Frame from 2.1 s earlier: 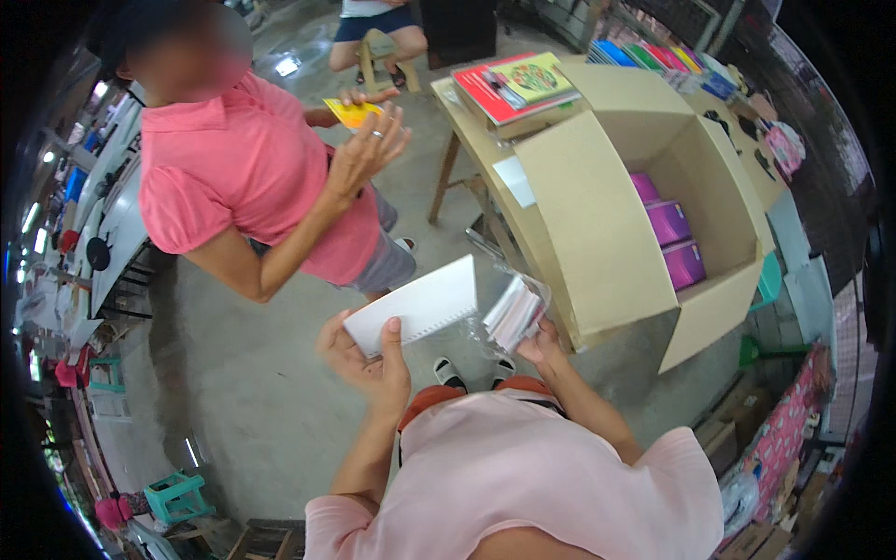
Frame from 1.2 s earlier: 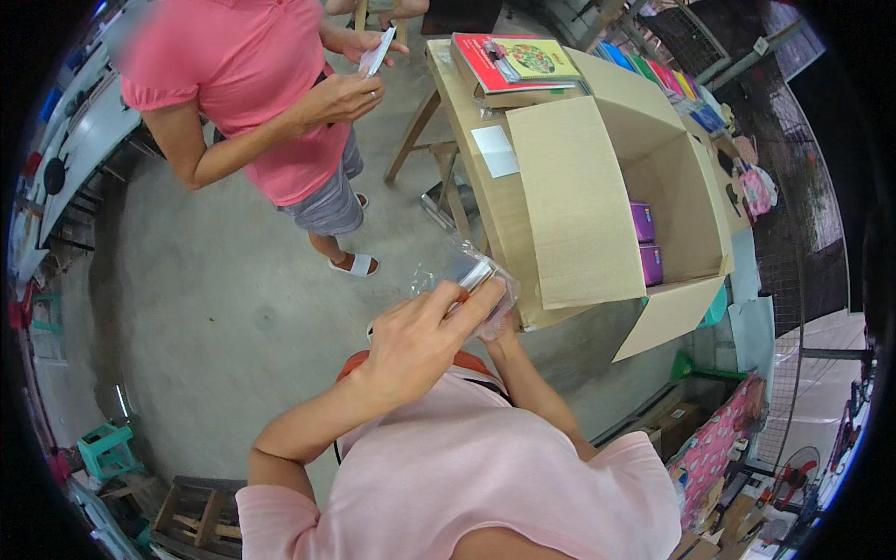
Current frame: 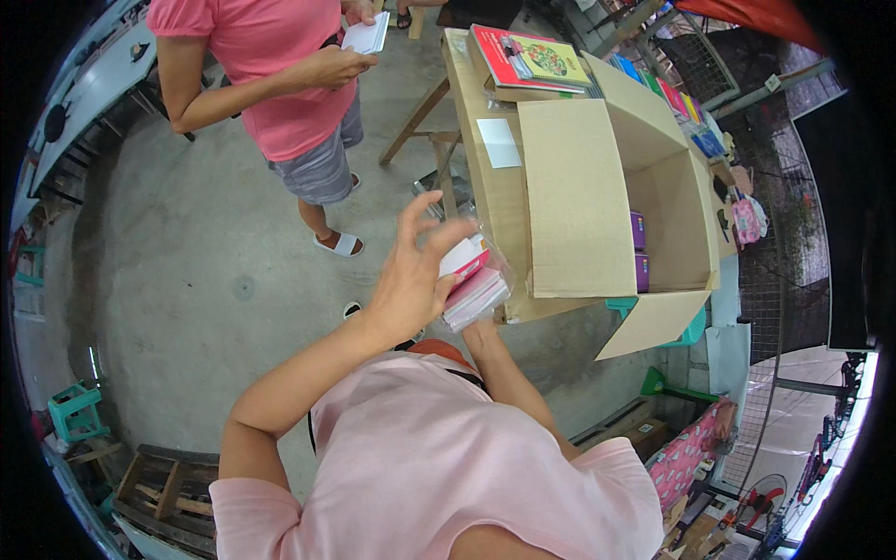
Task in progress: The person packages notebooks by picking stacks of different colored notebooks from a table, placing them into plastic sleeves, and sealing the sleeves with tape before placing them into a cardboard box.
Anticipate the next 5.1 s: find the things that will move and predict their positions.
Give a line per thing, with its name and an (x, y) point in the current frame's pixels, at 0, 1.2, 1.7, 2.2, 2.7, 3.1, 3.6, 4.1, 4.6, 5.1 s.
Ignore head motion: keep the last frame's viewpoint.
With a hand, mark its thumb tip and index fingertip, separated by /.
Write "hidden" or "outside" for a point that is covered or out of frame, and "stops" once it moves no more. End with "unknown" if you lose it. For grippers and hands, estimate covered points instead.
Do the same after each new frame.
small spiral notebook with white back: (461, 256) (446, 228) hidden hidden hidden hidden hidden hidden hidden hidden
open plastic pack of assorted notebooks: (475, 286) (462, 264) (464, 279) (469, 272) (478, 276) (474, 257) (470, 249) (478, 239) (453, 148) (444, 76)
yellow-orange spiral notebook: hidden (468, 250) (446, 236) (487, 252) (480, 232) (359, 146) (350, 4) (350, 4) hidden hidden
blue spiral notebook with white back: (498, 143) (498, 143) (498, 143) (498, 143) (498, 143) (498, 143) (498, 143) (498, 143) (498, 143) (492, 165)
left hand: (459, 283)/(468, 231) (441, 261)/(438, 250) (414, 204)/(405, 197) (456, 255)/(458, 243) (432, 209)/(430, 207) (318, 166)/(329, 156) (382, 174)/(375, 149) (486, 282)/(481, 183) (426, 129)/(420, 95) (427, 103)/(435, 106)
right hand: (510, 260)/(460, 240) (510, 248)/(469, 224) (510, 258)/(468, 236) (515, 254)/(470, 236) (515, 255)/(475, 234) (516, 261)/(471, 237) (518, 255)/(472, 231) (504, 252)/(469, 233) (487, 173)/(471, 166) (480, 173)/(491, 160)

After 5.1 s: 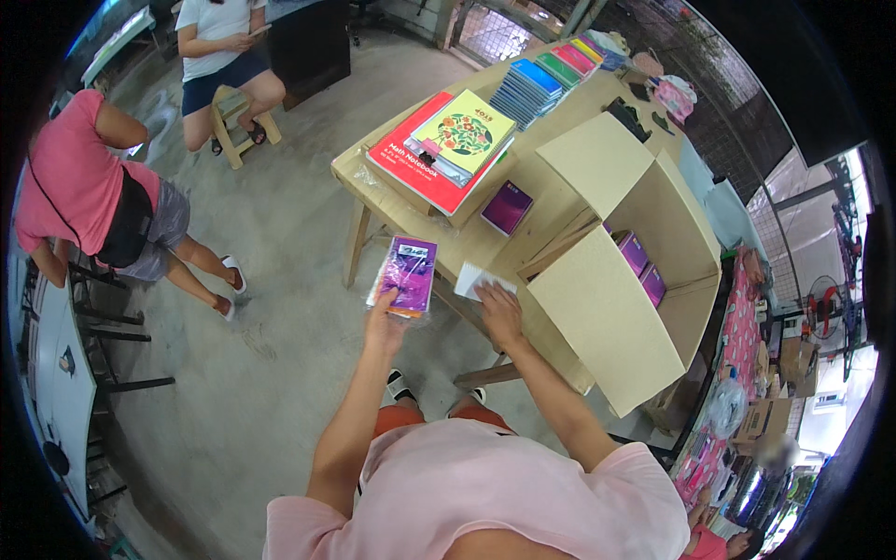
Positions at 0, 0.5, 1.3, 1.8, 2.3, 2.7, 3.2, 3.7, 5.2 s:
open plastic pack of assorted notebooks: (406, 276) (497, 256) (497, 256) (494, 253) (490, 252) (481, 252) (469, 223) stops
blue spiral notebook with white back: (483, 284) (519, 339) (493, 362) (485, 342) (488, 307) (481, 252) (471, 223) stops
bundle of spiral notebooks with blue top cover: hidden hidden hidden hidden hidden hidden hidden (682, 189) (644, 161)
left hand: (395, 290)/(397, 278) (487, 301)/(475, 303) (489, 355)/(494, 342) (475, 289)/(480, 278) (475, 297)/(472, 292) (469, 292)/(467, 284) (462, 253)/(438, 236) (566, 409)/(544, 405) (620, 200)/(609, 188)
right hand: (480, 302)/(481, 283) (525, 357)/(514, 344) (513, 358)/(489, 355) (497, 359)/(501, 349) (486, 324)/(494, 321) (473, 283)/(473, 296) (522, 413)/(526, 415) (653, 400)/(645, 398) (626, 156)/(625, 171)

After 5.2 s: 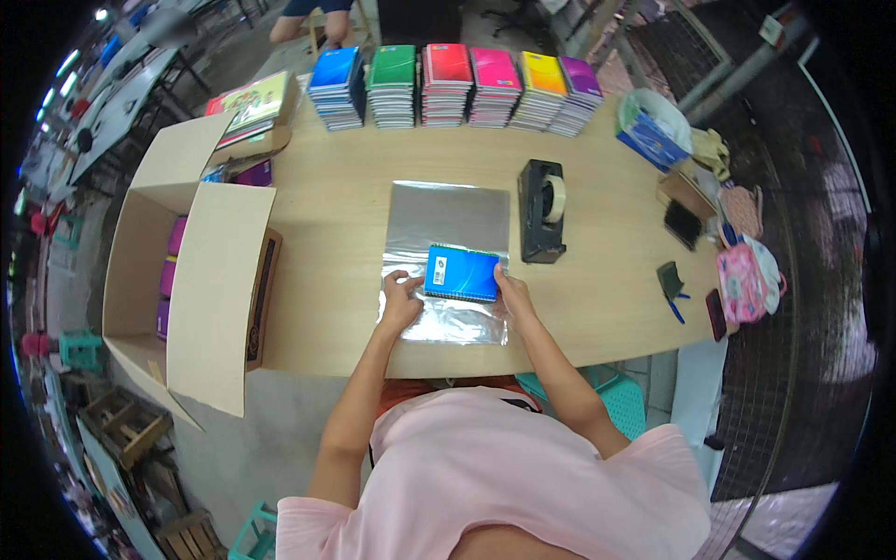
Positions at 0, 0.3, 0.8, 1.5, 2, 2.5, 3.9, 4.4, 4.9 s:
bundle of spiral notebooks with blue top cover: (462, 273) (470, 265) (457, 250) (448, 240) (453, 250) stops
clear plastic wrapping sheet: (447, 262) (447, 262) (447, 262) (447, 262) (447, 262) (451, 266) (454, 245) (450, 243) (458, 234)
left hand: (421, 303)/(427, 277) (425, 302)/(429, 276) (424, 293)/(428, 261) (422, 289)/(417, 256) (438, 315)/(434, 312) (404, 295)/(409, 287) (469, 311)/(480, 273) (467, 311)/(480, 273) (465, 292)/(470, 255)
right hand: (500, 265)/(493, 287) (500, 264)/(495, 274) (493, 250)/(488, 262) (495, 240)/(487, 259) (496, 305)/(509, 286) (495, 307)/(497, 303) (471, 206)/(471, 204) (473, 202)/(471, 196) (461, 203)/(461, 197)

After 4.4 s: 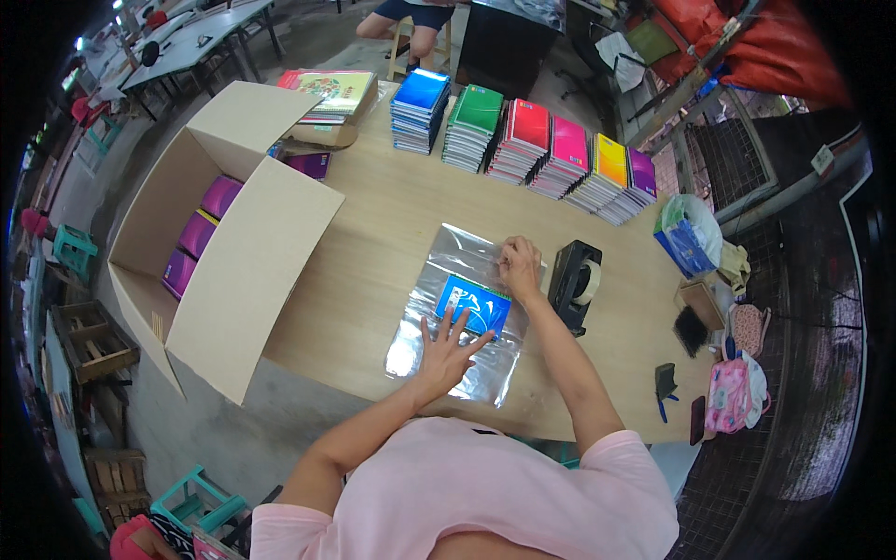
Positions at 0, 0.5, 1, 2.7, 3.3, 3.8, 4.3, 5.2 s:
bundle of spiral notebooks with blue top cover: (473, 307) (473, 307) (473, 307) (475, 308) (476, 307) (477, 306) (482, 309) (486, 337)
clear plastic wrapping sheet: (472, 294) (482, 288) (473, 296) (472, 306) (474, 305) (476, 305) (480, 307) (484, 330)
left hand: (471, 363)/(494, 332) (475, 345)/(490, 312) (464, 339)/(490, 311) (456, 325)/(465, 307) (458, 326)/(464, 309) (465, 334)/(472, 310) (464, 323)/(465, 322) (434, 352)/(456, 333)
right hand: (505, 262)/(505, 256) (493, 259)/(495, 254) (488, 279)/(484, 272) (491, 331)/(491, 314) (557, 336)/(552, 337) (485, 321)/(528, 286) (481, 311)/(489, 265) (522, 336)/(515, 330)

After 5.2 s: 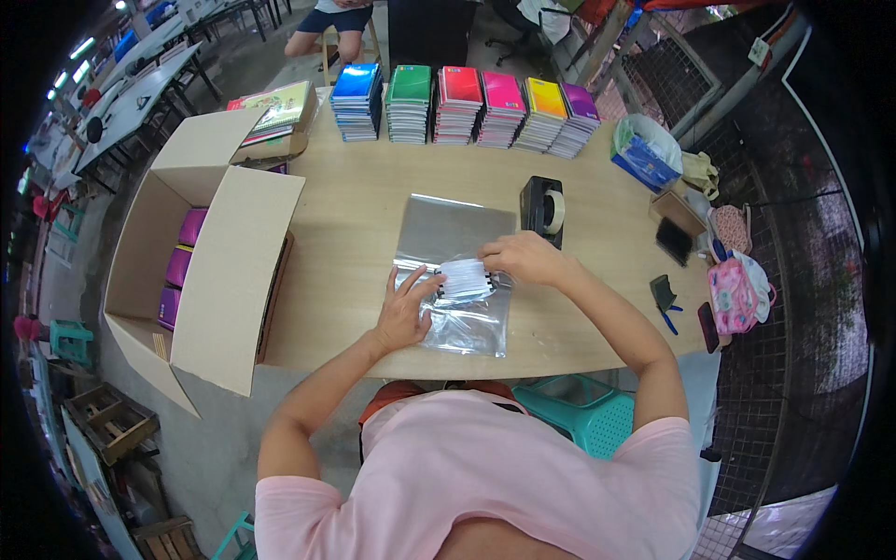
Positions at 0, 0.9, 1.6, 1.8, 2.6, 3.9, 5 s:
left hand: (423, 313)/(437, 286) (473, 310)/(466, 281) (466, 283)/(451, 268) (466, 282)/(449, 253) (466, 280)/(461, 279) (458, 299)/(440, 244) (461, 305)/(424, 270)
right hand: (500, 273)/(492, 268) (457, 281)/(468, 212) (481, 239)/(483, 215) (469, 273)/(465, 262) (546, 276)/(541, 283) (479, 304)/(478, 272) (458, 316)/(488, 257)

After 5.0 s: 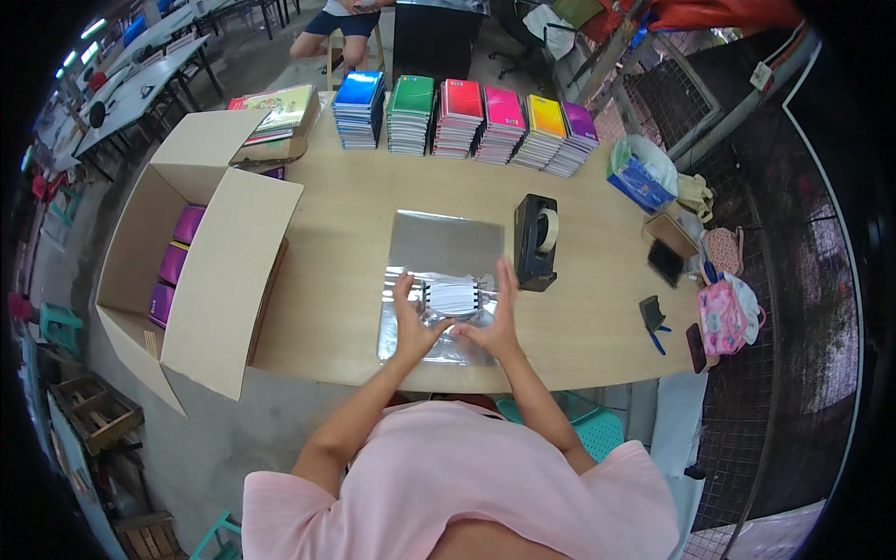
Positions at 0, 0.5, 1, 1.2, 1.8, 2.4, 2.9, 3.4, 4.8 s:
bundle of spiral notebooks with blue top cover: (451, 295) (459, 297) (460, 300) (465, 298) (461, 294) (461, 298) (460, 304) (470, 295) (466, 296)
clear plastic wrapping sheet: (451, 295) (459, 297) (460, 300) (465, 298) (461, 294) (461, 296) (460, 304) (470, 295) (466, 296)
left hand: (457, 318)/(422, 281) (448, 321)/(418, 295) (443, 338)/(465, 312) (434, 343)/(473, 313) (463, 329)/(474, 305) (463, 303)/(450, 286) (464, 303)/(461, 289) (466, 298)/(464, 289) (467, 319)/(452, 266)
right hand: (453, 330)/(486, 273) (485, 288)/(495, 266) (501, 309)/(497, 302) (496, 293)/(488, 291) (457, 297)/(455, 252) (476, 275)/(483, 240) (468, 311)/(464, 304) (555, 260)/(555, 269) (468, 316)/(480, 328)

